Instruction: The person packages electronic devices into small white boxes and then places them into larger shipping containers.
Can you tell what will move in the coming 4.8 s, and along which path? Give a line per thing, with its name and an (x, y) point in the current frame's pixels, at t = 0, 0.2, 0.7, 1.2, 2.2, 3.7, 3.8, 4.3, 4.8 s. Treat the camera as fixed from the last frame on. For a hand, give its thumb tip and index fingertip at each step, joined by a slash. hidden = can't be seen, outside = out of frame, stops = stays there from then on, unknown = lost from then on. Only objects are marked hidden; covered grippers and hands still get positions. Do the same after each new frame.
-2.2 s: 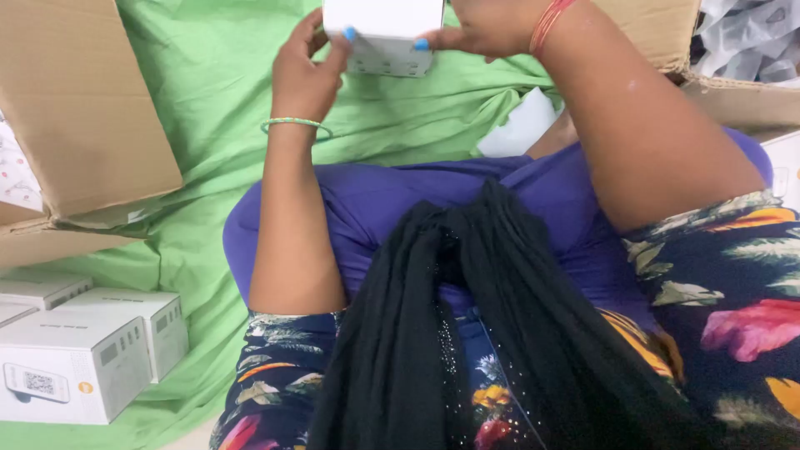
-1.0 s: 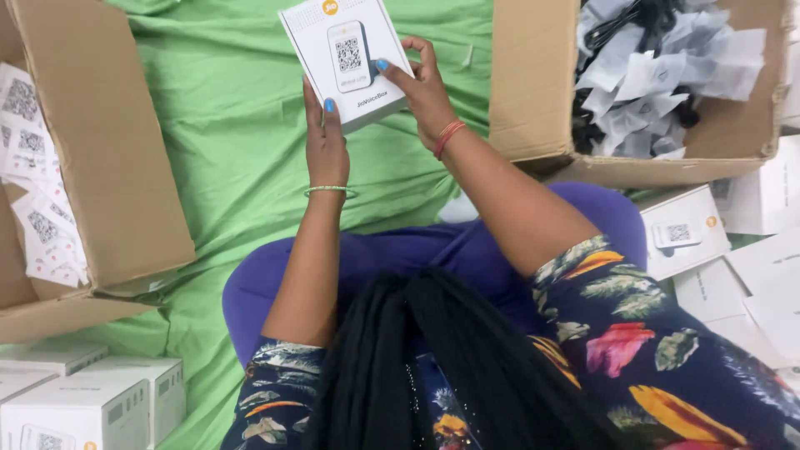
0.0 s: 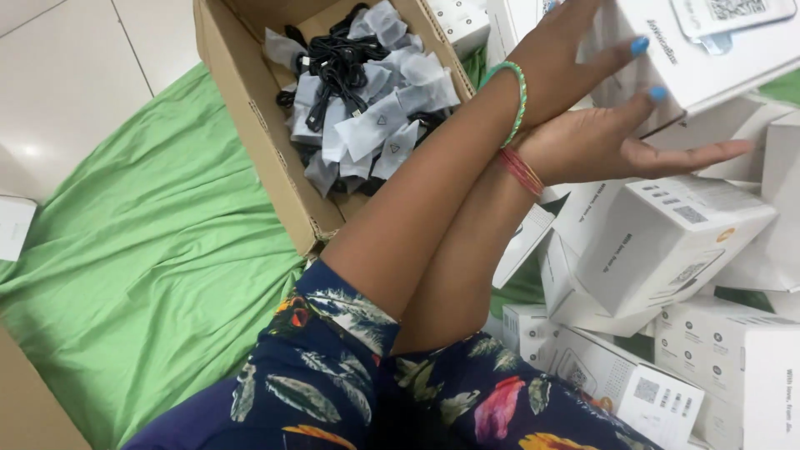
white device box: (706, 53) (663, 56) hidden hidden hidden hidden hidden hidden hidden
white device box with barcode label: hidden hidden hidden hidden (493, 321) (361, 267) stops
left hand: (636, 47)/outside (635, 66)/(655, 5) (655, 90)/(694, 52) (328, 173)/(308, 137) (493, 285)/(473, 247) (503, 238)/(481, 211) (505, 236)/(489, 203) (298, 172)/(274, 141) outside
right hand: (661, 86)/(729, 97) (656, 92)/(750, 92) (604, 39)/(620, 30) (355, 129)/(370, 69) (488, 243)/(506, 248) (493, 177)/(479, 145) (499, 187)/(480, 156) (319, 184)/(293, 152) outside

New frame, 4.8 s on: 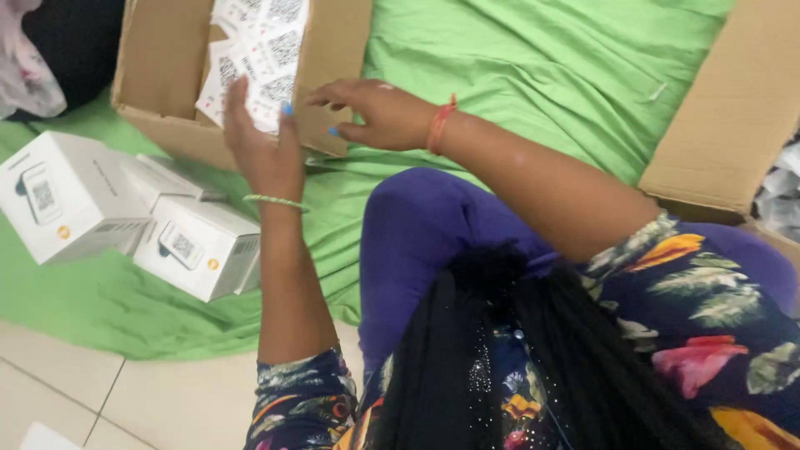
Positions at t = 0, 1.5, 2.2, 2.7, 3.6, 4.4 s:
white device box: (72, 198) outside (551, 38) (570, 40) (561, 43) (567, 60)
left hand: (286, 115)/(240, 80) (532, 54)/(500, 7) (529, 94)/(558, 56) (535, 129)/(558, 43) (531, 16)/(521, 7) (563, 60)/(551, 19)
right hand: (337, 132)/(310, 99) (600, 37)/(580, 40) (574, 74)/(551, 103) (618, 41)/(580, 62) (570, 119)/(561, 73) (521, 89)/(536, 60)

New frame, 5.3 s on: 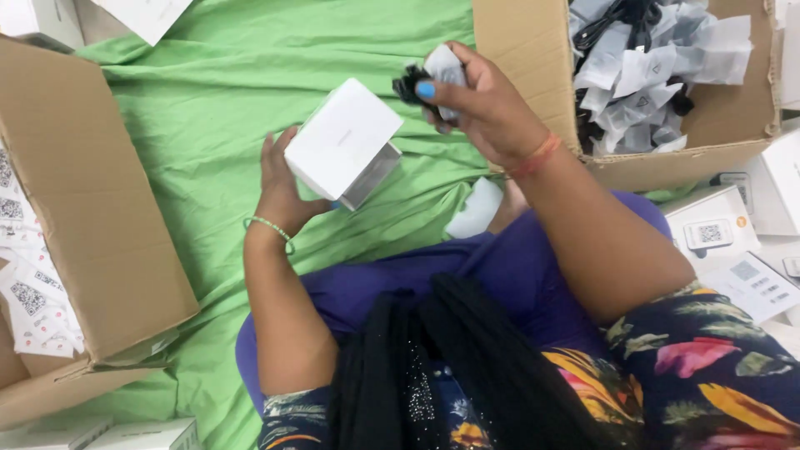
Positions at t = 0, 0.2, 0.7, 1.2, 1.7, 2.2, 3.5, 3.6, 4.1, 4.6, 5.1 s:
white device box: (346, 144) (358, 141) (358, 141) (358, 141) (318, 133) (325, 146) (341, 140) (339, 141) (343, 149) (351, 151) (352, 141)
black cable with wrapped charger: (431, 82) (461, 41) (591, 17) hidden hidden hidden hidden hidden hidden hidden hidden
left hand: (328, 205)/(291, 131) (300, 166)/(307, 116) (578, 12)/outside (348, 190)/(267, 132) (311, 170)/(246, 118) (314, 177)/(255, 123) (333, 173)/(286, 121) (332, 173)/(285, 123) (314, 209)/(309, 139) (352, 196)/(300, 141) (305, 151)/(309, 132)
right hand: (429, 90)/(427, 75) (474, 22)/(462, 31) (608, 3)/outside unknown

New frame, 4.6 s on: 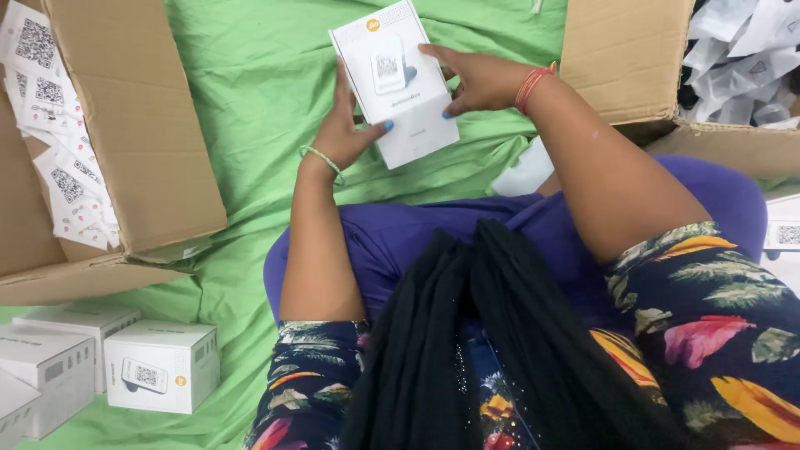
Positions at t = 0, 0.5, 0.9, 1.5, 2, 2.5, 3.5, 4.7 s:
white device box: (394, 81) (398, 66) (401, 69) (403, 72) (406, 74) (398, 78) outside hidden
left hand: (387, 134)/(339, 60) (345, 69)/(352, 49) (338, 62)/(361, 66) (350, 72)/(351, 72) (355, 73)/(337, 38) (374, 102)/(343, 52) (372, 48)/(342, 14) outside
right hand: (449, 117)/(421, 40) (447, 20)/(452, 44) (454, 15)/(453, 39) (453, 41)/(454, 49) (457, 71)/(433, 20) (436, 97)/(423, 19) (440, 42)/outside outside

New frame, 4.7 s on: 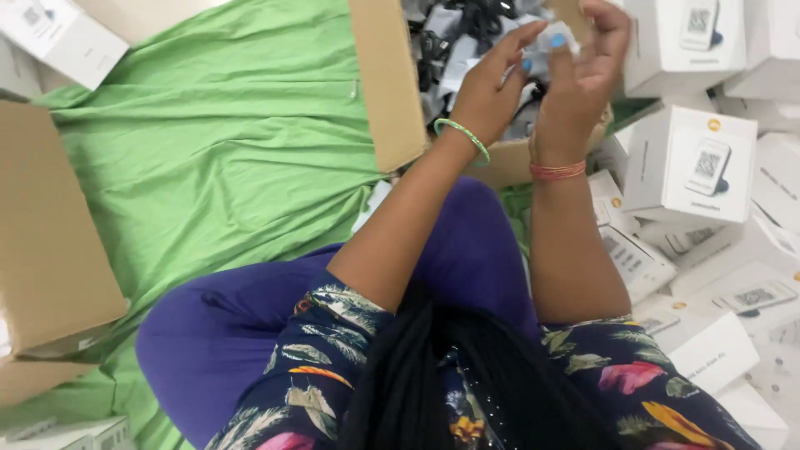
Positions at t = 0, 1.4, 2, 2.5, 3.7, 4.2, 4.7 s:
white device box: hidden outside (154, 147) (167, 132) (199, 137) (184, 134) (184, 137)
left hand: (523, 72)/(536, 30) outside (147, 157)/(128, 140) (244, 179)/(194, 131) (257, 179)/(189, 133) (255, 177)/(195, 131) (197, 140)/(199, 137)
right hand: (556, 53)/(583, 22) outside (221, 91)/(222, 101) (234, 126)/(248, 133) (256, 130)/(269, 134) (237, 102)/(243, 114) (238, 147)/(209, 139)

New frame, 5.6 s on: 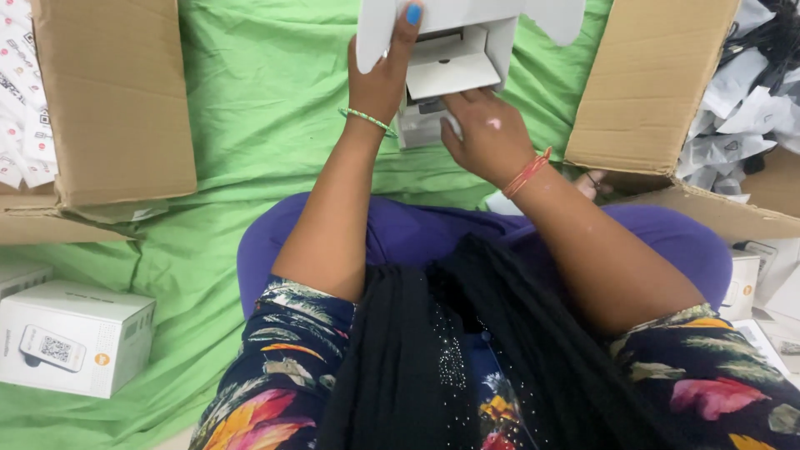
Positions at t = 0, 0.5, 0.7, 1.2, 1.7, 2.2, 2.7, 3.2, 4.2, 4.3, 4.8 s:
white device box: (450, 69) (458, 68) (462, 73) (470, 73) (481, 87) (499, 108) (592, 78) (592, 78) (518, 64) stops
black cable with wrapped charger: hidden hidden hidden hidden (547, 170) (608, 6) (791, 2) hidden hidden hidden hidden
left hand: (416, 17)/(412, 27) (443, 66)/(435, 13) (447, 67)/(445, 24) (453, 72)/(449, 31) (441, 111)/(453, 53) (421, 89)/(464, 43) (789, 12)/outside (419, 58)/(399, 27) (414, 21)/(417, 16) (419, 25)/(421, 16) (465, 117)/(446, 4)
right hand: (444, 134)/(442, 103) (429, 95)/(431, 63) (427, 101)/(430, 74) (414, 100)/(426, 72) (547, 184)/(531, 149) outside outside/(799, 53) outside (528, 90)/outside (520, 95)/outside (524, 68)/(528, 37)

